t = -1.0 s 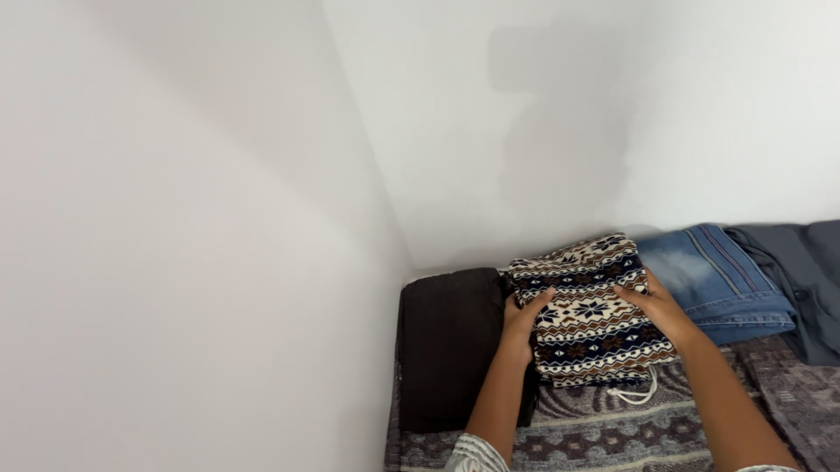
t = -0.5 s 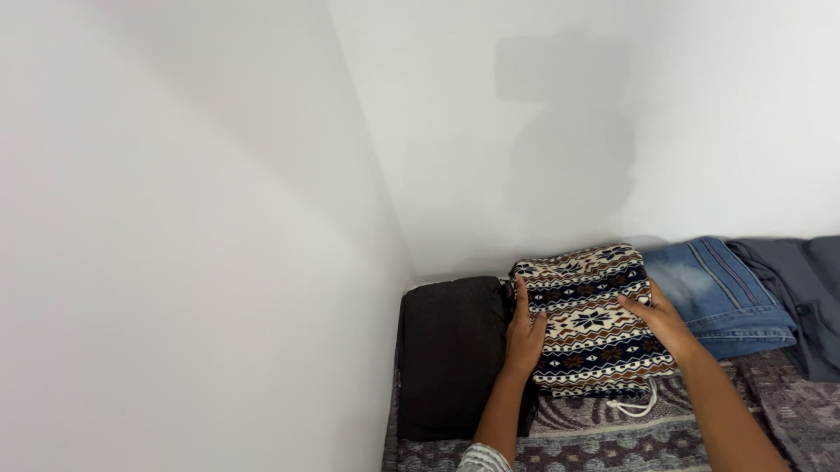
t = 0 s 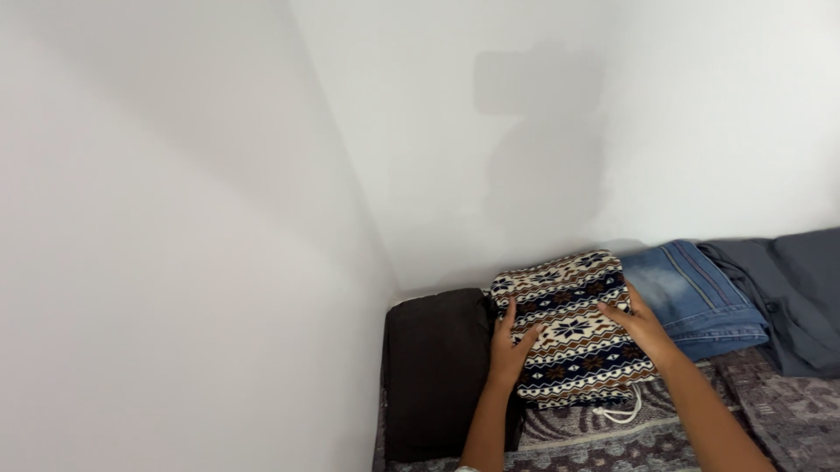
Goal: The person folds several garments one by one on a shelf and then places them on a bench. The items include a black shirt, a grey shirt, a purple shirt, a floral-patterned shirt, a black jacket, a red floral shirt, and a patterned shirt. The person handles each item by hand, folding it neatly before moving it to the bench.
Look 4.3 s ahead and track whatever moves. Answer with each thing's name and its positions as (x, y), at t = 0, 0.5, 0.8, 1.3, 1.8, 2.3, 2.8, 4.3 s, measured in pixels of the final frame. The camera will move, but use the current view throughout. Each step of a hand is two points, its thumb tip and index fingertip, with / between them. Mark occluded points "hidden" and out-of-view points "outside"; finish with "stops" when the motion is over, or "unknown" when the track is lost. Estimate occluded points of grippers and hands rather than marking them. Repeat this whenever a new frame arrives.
folded cream, navy and brown snowflake-patterned garment: (572, 329) (580, 346) (584, 399) outside outside outside outside outside
left hand: (540, 327)/(511, 297) (552, 346)/(513, 304) (549, 405)/(508, 350) outside outside outside outside outside
right hand: (599, 304)/(618, 276) (608, 318)/(630, 288) (617, 372)/(648, 334) outside outside outside outside outside

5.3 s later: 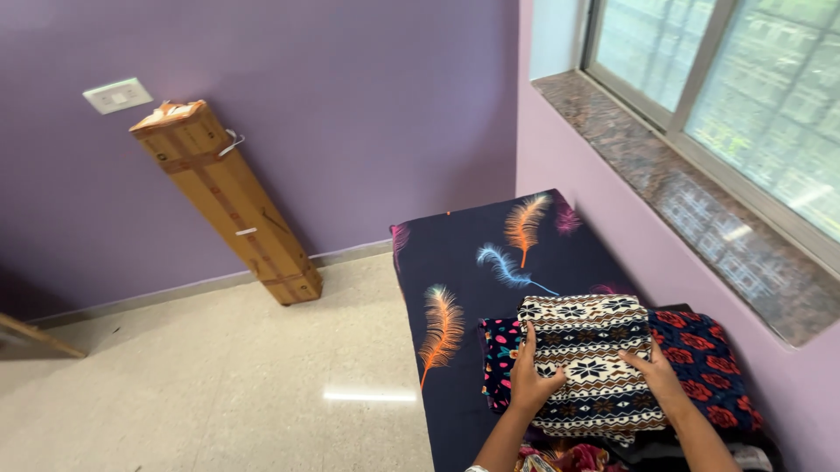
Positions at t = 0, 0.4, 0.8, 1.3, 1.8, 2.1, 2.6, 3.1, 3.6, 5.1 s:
folded cream, navy and brown snowflake-patterned garment: (591, 366) (560, 357) stops
left hand: (562, 370)/(529, 321) (536, 363)/(506, 320) (535, 368)/(502, 326) (558, 351)/(547, 324) (556, 353)/(543, 327) (557, 356)/(539, 331) (558, 371)/(536, 344) (557, 400)/(532, 368) (570, 416)/(548, 380) outside
right hand: (620, 352)/(635, 331) (583, 338)/(599, 315) (583, 349)/(604, 322) (562, 352)/(560, 325) (562, 354)/(562, 327) (562, 359)/(568, 332) (561, 368)/(573, 335) (563, 403)/(582, 373) (579, 429)/(609, 401) outside

